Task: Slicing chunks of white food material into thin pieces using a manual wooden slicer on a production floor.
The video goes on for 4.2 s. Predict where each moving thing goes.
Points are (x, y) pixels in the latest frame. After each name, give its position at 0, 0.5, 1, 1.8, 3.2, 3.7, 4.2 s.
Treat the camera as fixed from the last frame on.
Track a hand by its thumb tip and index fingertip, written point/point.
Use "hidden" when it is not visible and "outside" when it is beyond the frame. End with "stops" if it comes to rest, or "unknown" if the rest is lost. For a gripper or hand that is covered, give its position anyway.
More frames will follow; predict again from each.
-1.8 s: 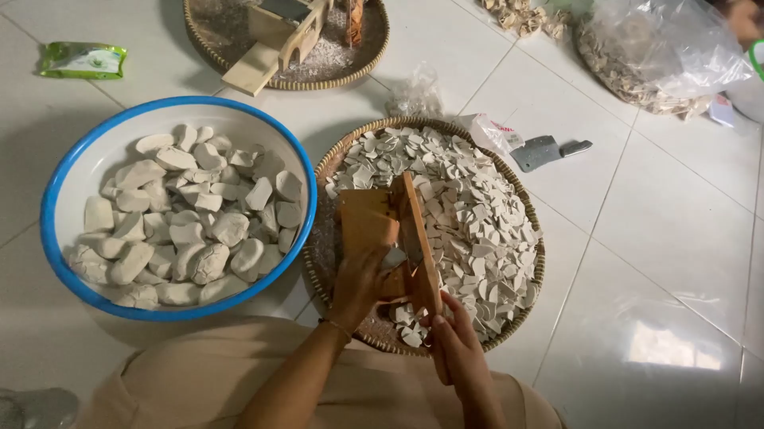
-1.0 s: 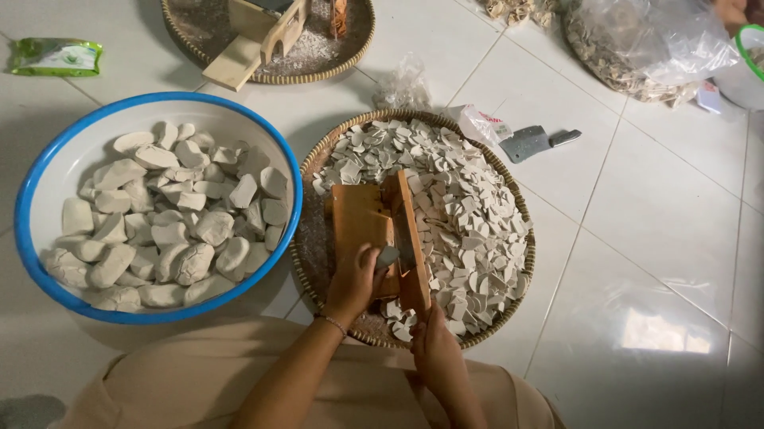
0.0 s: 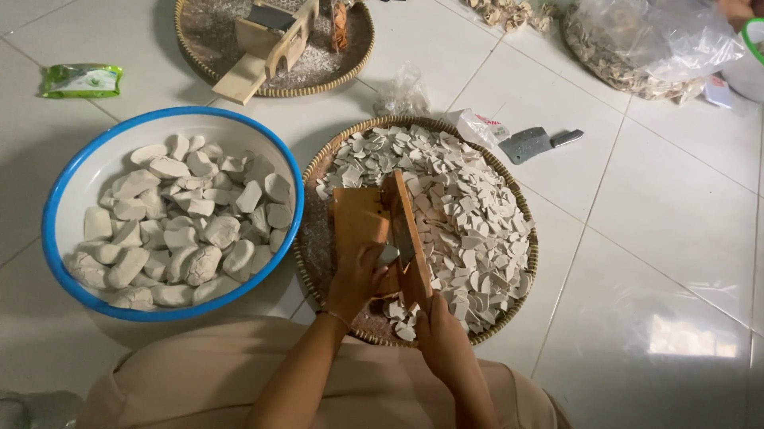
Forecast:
left hand: (387, 265)/(383, 247) (372, 265)/(377, 250) (368, 268)/(377, 247) (387, 265)/(382, 246) stops
right hand: (421, 314)/(421, 319) (416, 319)/(414, 318) (411, 321)/(414, 316) (419, 313)/(418, 314) (418, 314)/(433, 284) (394, 290)/(421, 248) (387, 304)/(417, 265)

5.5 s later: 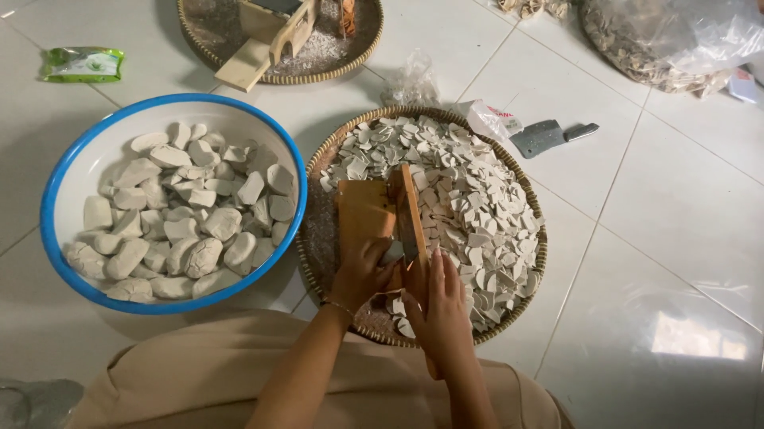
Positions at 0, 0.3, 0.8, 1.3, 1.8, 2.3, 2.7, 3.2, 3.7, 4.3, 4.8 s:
left hand: (396, 260)/(393, 244) (395, 261)/(389, 249) (390, 264)/(387, 247) (394, 259)/(390, 244) (394, 261)/(392, 241) (395, 260)/(395, 247) (384, 265)/(388, 245) (377, 260)/(383, 241) (396, 261)/(398, 243) (399, 261)/(399, 244) (392, 263)/(393, 245)
right hand: (405, 296)/(436, 254) (401, 307)/(432, 263) (410, 300)/(437, 267) (417, 299)/(442, 265) (402, 299)/(431, 255) (390, 314)/(418, 265) (398, 310)/(424, 268) (416, 305)/(439, 277) (436, 303)/(449, 270) (401, 300)/(435, 255) (395, 315)/(424, 267)

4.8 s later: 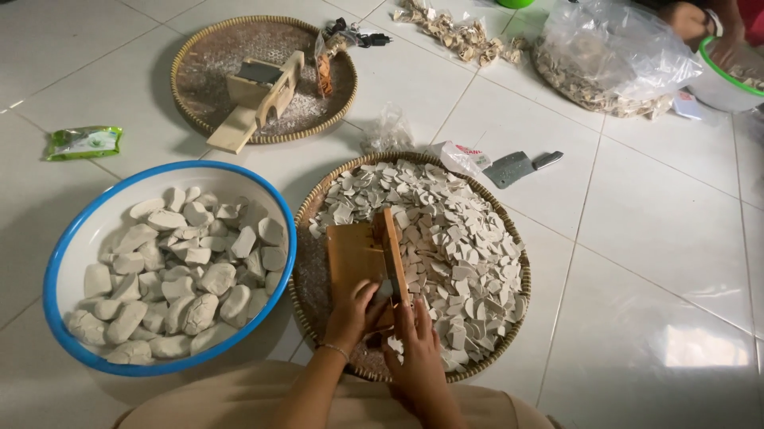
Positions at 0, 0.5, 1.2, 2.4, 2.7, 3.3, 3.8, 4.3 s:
right hand: (384, 352)/(407, 302) (398, 341)/(433, 309) (409, 340)/(423, 307) (402, 351)/(417, 316) (408, 345)/(422, 307) (411, 343)/(422, 306) (401, 355)/(419, 315) (402, 351)/(416, 316)

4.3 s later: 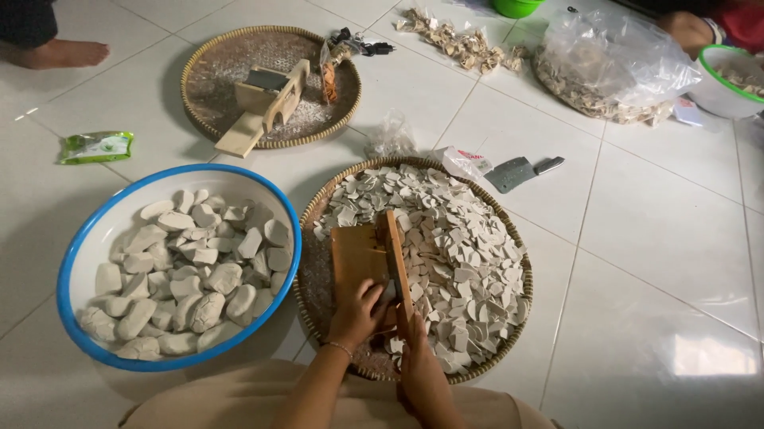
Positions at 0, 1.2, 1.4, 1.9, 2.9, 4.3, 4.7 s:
left hand: (384, 304)/(384, 286) (384, 301)/(390, 279) (368, 304)/(385, 285) (377, 304)/(383, 287) (390, 303)/(392, 283) stops
right hand: (405, 351)/(420, 316) (409, 347)/(424, 309) (406, 349)/(420, 318) (407, 352)/(420, 313) (411, 344)/(422, 302) (398, 362)/(420, 311) (409, 343)/(430, 298)

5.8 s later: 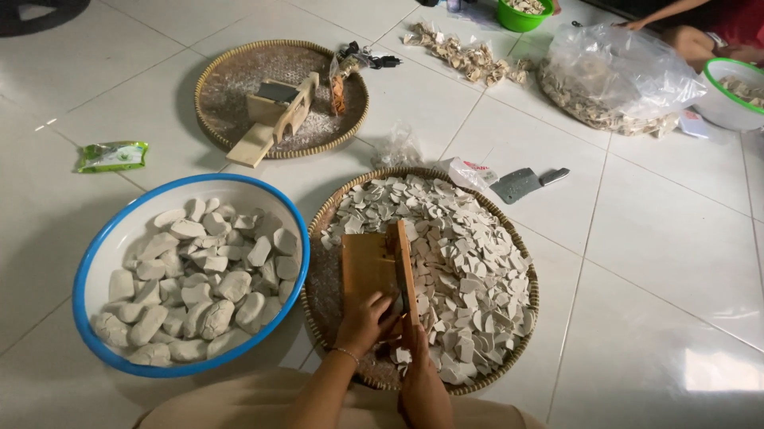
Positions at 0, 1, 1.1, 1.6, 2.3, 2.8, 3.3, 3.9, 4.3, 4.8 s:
left hand: (392, 312)/(394, 298) (395, 311)/(402, 294) (397, 311)/(401, 292) (385, 308)/(395, 298) (395, 306)/(398, 287) (394, 310)/(392, 298) (377, 314)/(387, 304) (394, 305)/(396, 306) (389, 312)/(394, 299) (388, 314)/(392, 298)
right hand: (411, 372)/(423, 327) (415, 362)/(425, 312) (416, 364)/(426, 312) (413, 370)/(422, 329) (418, 362)/(425, 310) (413, 365)/(421, 312) (408, 371)/(407, 319) (419, 360)/(426, 308) (414, 363)/(421, 313) (408, 377)/(422, 328)

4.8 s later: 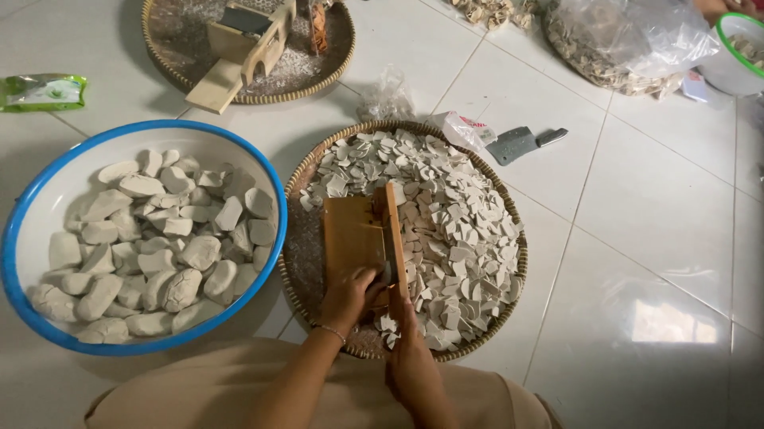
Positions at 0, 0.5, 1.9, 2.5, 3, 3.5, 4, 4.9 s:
left hand: (376, 284)/(380, 267) (379, 281)/(383, 270) (382, 279)/(386, 267) (382, 271)/(381, 283) (385, 278)/(384, 274) (371, 278)/(373, 281) (382, 279)/(384, 273) (380, 275)/(382, 275)
right hand: (397, 351)/(413, 301) (406, 338)/(414, 285) (400, 344)/(413, 294) (406, 334)/(416, 278) (399, 339)/(411, 291) (397, 342)/(407, 301) (400, 339)/(408, 288) (403, 334)/(409, 282)

